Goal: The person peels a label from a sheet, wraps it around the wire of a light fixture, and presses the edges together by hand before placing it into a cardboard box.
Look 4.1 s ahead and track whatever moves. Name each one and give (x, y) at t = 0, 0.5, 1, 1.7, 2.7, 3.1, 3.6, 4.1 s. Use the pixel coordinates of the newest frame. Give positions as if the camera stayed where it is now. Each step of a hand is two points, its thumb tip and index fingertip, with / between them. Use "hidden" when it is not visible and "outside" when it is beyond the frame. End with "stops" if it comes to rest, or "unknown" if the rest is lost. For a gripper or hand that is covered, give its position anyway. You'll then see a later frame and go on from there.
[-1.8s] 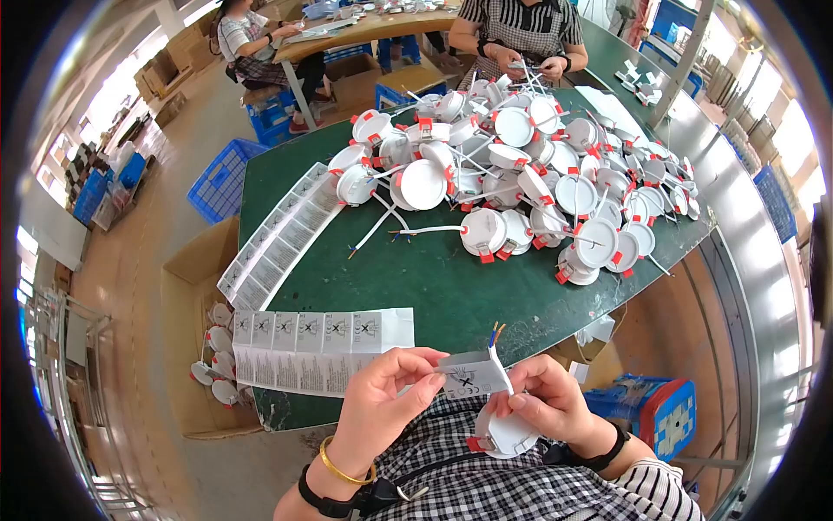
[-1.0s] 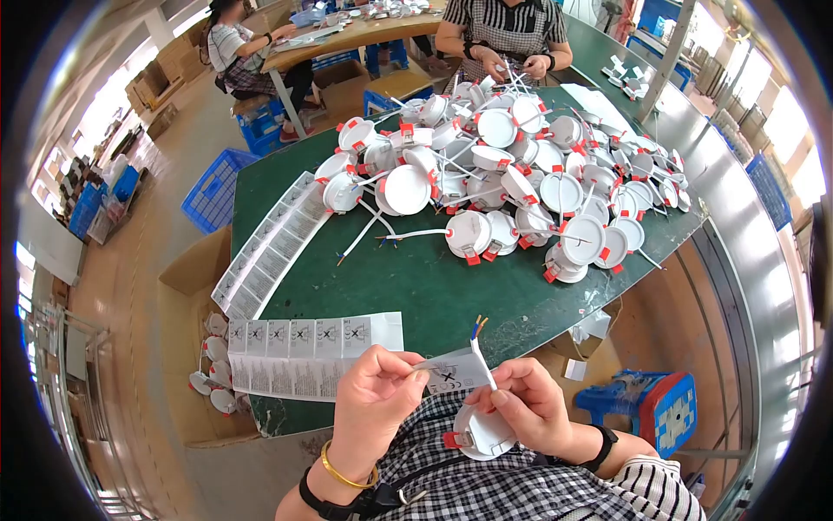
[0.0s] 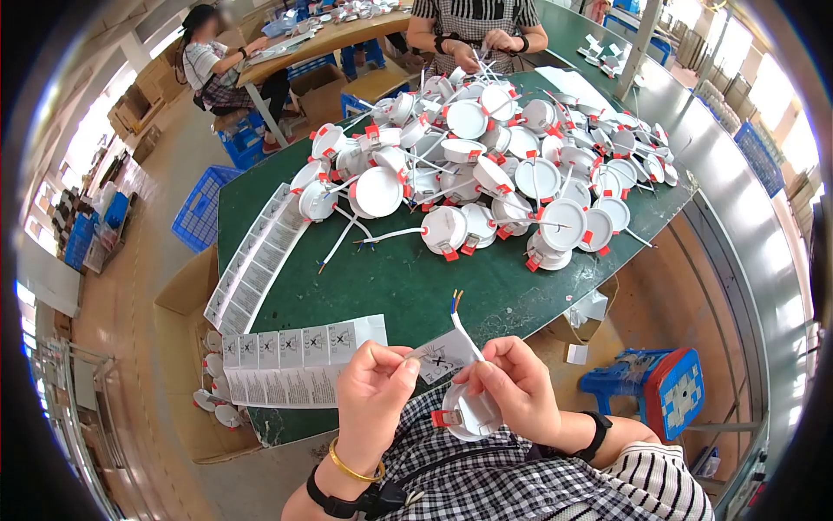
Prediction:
round white light fixture with red clips: (471, 410) (476, 408) (479, 409) (492, 408) (484, 410) (479, 427) (347, 416) hidden
white printed label: (442, 354) (439, 345) (436, 345) (436, 360) (436, 364) (429, 380) (286, 412) hidden
left hand: (412, 367)/(404, 369) (407, 354)/(393, 355) (408, 351)/(407, 323) (419, 369)/(432, 328) (432, 382)/(433, 374) (428, 394)/(433, 387) (276, 414)/(271, 393) (166, 361)/(168, 353)
right hand: (483, 367)/(479, 360) (481, 353)/(473, 352) (478, 354)/(470, 354) (476, 362)/(472, 364) (464, 365)/(467, 360) (453, 388)/(449, 382) (341, 397)/(339, 388) (400, 324)/(395, 315)

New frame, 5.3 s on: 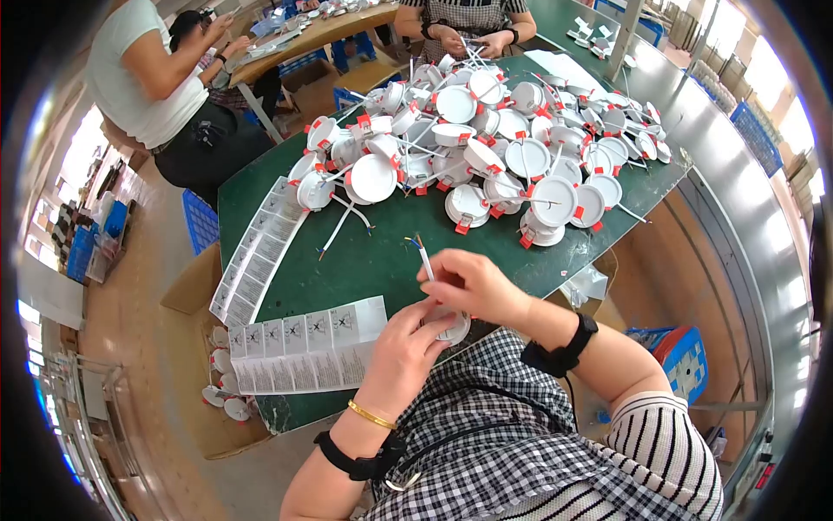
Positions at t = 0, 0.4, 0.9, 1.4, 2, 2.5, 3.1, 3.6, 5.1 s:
round white light fixture with red clips: (449, 323) (450, 315) (439, 309) (439, 309) hidden hidden hidden hidden hidden
round white light fixture with red clips: (449, 323) (451, 314) (445, 305) (445, 305) (445, 305) (445, 305) (445, 312) (459, 400) (461, 402)
white printed label: (348, 344) (348, 344) (348, 344) (342, 347) (322, 406) (432, 374) (401, 335) (408, 336) (420, 335)
left hand: (444, 344)/(449, 320) (449, 337)/(450, 314) (327, 317)/(329, 309) (328, 331)/(324, 328) (281, 414)/(284, 400) (391, 394)/(344, 319) (385, 366)/(377, 350) (391, 344)/(388, 341) (404, 344)/(401, 346)
right hand: (431, 291)/(431, 284) (432, 281)/(425, 259) (377, 372)/(359, 327) (372, 376)/(360, 321) (380, 345)/(350, 333) (440, 378)/(430, 363) (434, 288)/(432, 279) (438, 373)/(437, 365) (444, 375)/(446, 371)

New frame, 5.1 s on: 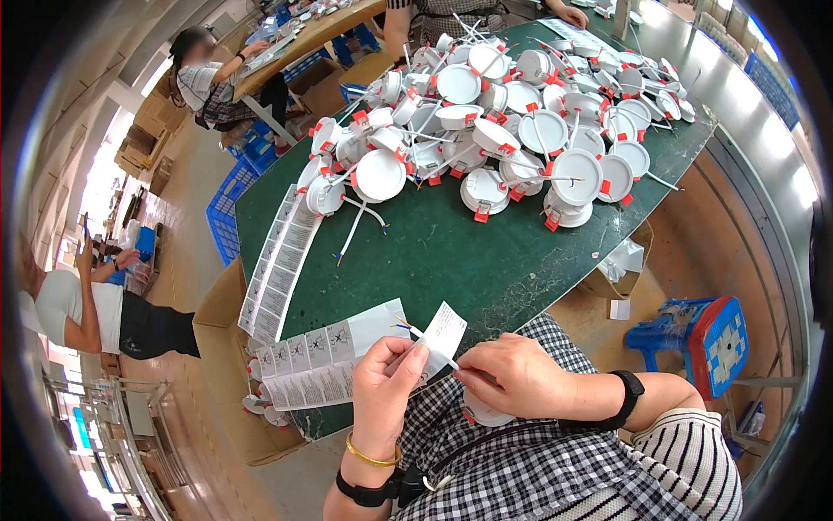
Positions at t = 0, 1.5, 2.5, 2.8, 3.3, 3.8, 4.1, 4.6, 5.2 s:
round white light fixture with red clips: (488, 405) (520, 394) (512, 384) (509, 379) (506, 377) (501, 369) (510, 369) (514, 370) (521, 378)
white printed label: (440, 339) (448, 355) (457, 344) (454, 336) (452, 334) (448, 325) (448, 327) (455, 332) (462, 344)
left hand: (421, 352)/(419, 353) (410, 364)/(408, 355) (426, 362)/(416, 361) (425, 350)/(416, 351) (425, 348)/(416, 351) (419, 343)/(390, 326) (425, 336)/(417, 305) (443, 332)/(449, 327) (446, 345)/(447, 342)
right hand: (466, 381)/(469, 376) (499, 379)/(484, 354) (503, 349)/(494, 335) (499, 343)/(490, 328) (497, 337)/(487, 324) (491, 330)/(483, 315) (493, 332)/(485, 318) (495, 336)/(484, 318) (488, 341)/(492, 334)

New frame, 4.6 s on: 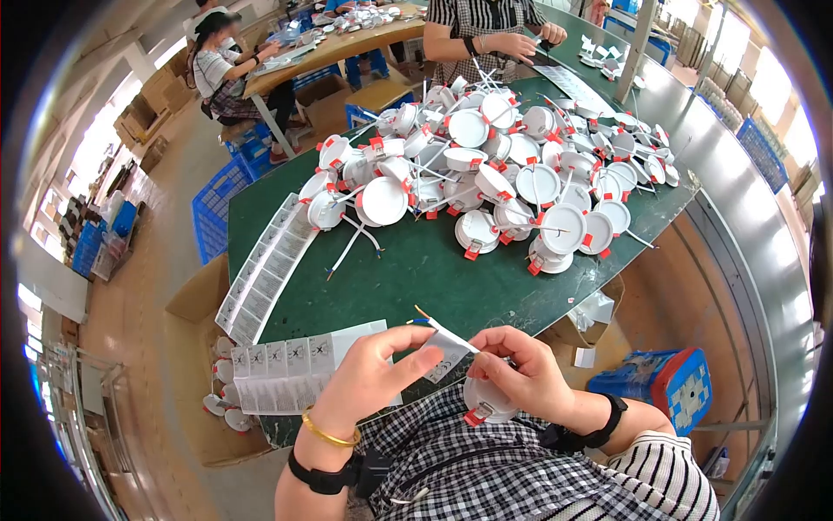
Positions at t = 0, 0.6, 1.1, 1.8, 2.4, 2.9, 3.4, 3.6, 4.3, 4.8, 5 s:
round white light fixture with red clips: (491, 396) (498, 403) (496, 403) (375, 362) (206, 382) (206, 382) hidden hidden hidden hidden hidden
white printed label: (445, 353) (451, 364) (448, 357) (314, 351) hidden hidden hidden hidden hidden hidden hidden
round white light fixture with red clips: (363, 208) (363, 208) (363, 208) (363, 208) (363, 208) (366, 226) (374, 238) (378, 239) (455, 345) (452, 331) (448, 329)
left hand: (437, 351)/(440, 348) (438, 364)/(436, 362) (437, 376)/(447, 370) (304, 367)/(308, 358) (150, 370)/(156, 361) (298, 406)/(309, 395) (364, 411)/(376, 401) (369, 406)/(381, 395) (456, 373)/(447, 339) (456, 353)/(447, 321) (394, 351)/(388, 332)
right hand: (481, 360)/(472, 344) (476, 363)/(479, 358) (481, 354)/(479, 355) (372, 330)/(362, 311) (371, 273)/(352, 265) (391, 288)/(380, 284) (401, 312)/(393, 307) (391, 248)/(384, 238) (428, 316)/(416, 301) (437, 308)/(407, 289) (419, 318)/(394, 287)

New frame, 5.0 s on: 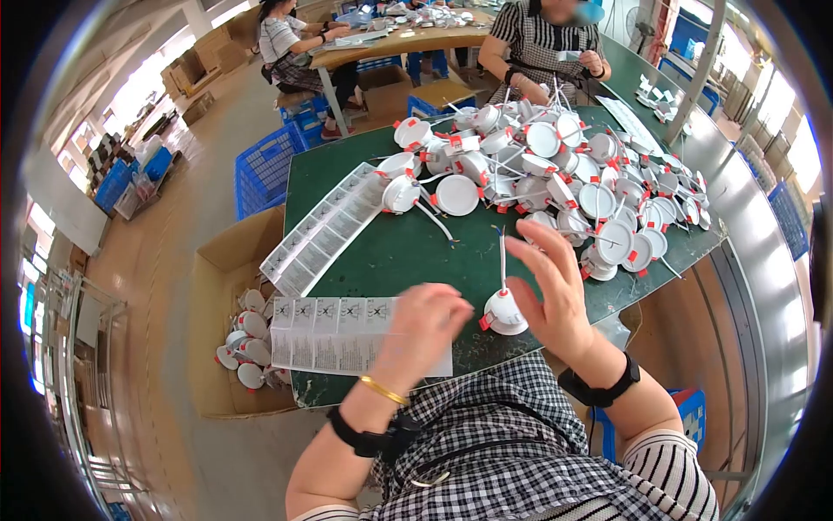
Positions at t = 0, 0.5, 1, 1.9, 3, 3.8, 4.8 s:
round white light fixture with red clips: (506, 313) (506, 313) (506, 313) (506, 313) (503, 406) (507, 407) (511, 402)
white printed label: (377, 326) (377, 326) (324, 333) (477, 358) (491, 333) (492, 331) (495, 327)
left hand: (463, 319)/(461, 300) (370, 307)/(370, 305) (346, 368)/(340, 369) (464, 370)/(437, 313) (476, 339)/(471, 334) (482, 338)/(470, 328) (483, 336)/(472, 326)
right hand: (507, 285)/(501, 249) (405, 364)/(397, 320) (404, 365)/(395, 316) (519, 359)/(514, 343) (501, 374)/(499, 369) (508, 374)/(506, 371) (509, 372)/(511, 361)

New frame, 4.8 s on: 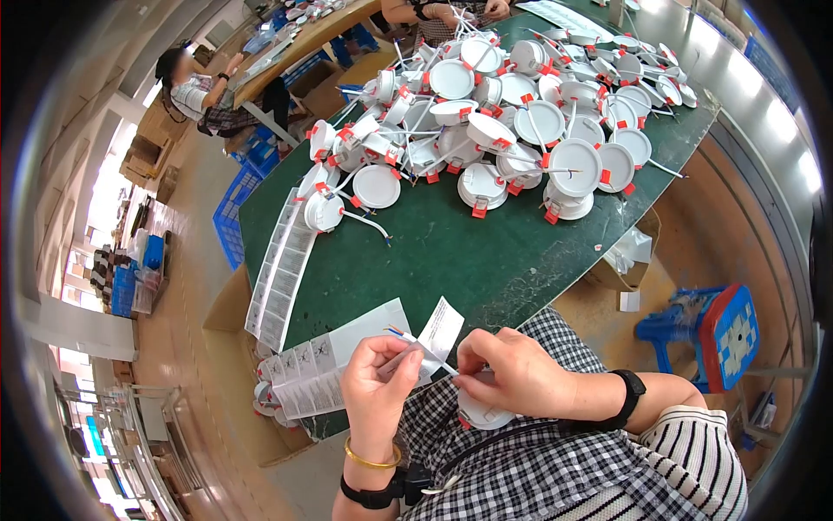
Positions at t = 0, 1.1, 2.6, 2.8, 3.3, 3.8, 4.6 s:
round white light fixture with red clips: (485, 405) (516, 375) (515, 375) (512, 375) (508, 371) (512, 373) (523, 373)
white printed label: (436, 335) (459, 339) (468, 334) (466, 329) (463, 318) (459, 322) (458, 321)
left hand: (417, 355)/(404, 345) (428, 364)/(421, 355) (438, 351)/(429, 349) (437, 344)/(427, 344) (436, 330)/(413, 329) (454, 326)/(461, 304) (477, 322)/(480, 319)
right hand: (464, 382)/(465, 367) (497, 346)/(495, 332) (509, 339)/(506, 330) (506, 334)/(503, 327) (503, 321)/(499, 321) (500, 325)/(497, 323) (498, 328)/(498, 325)

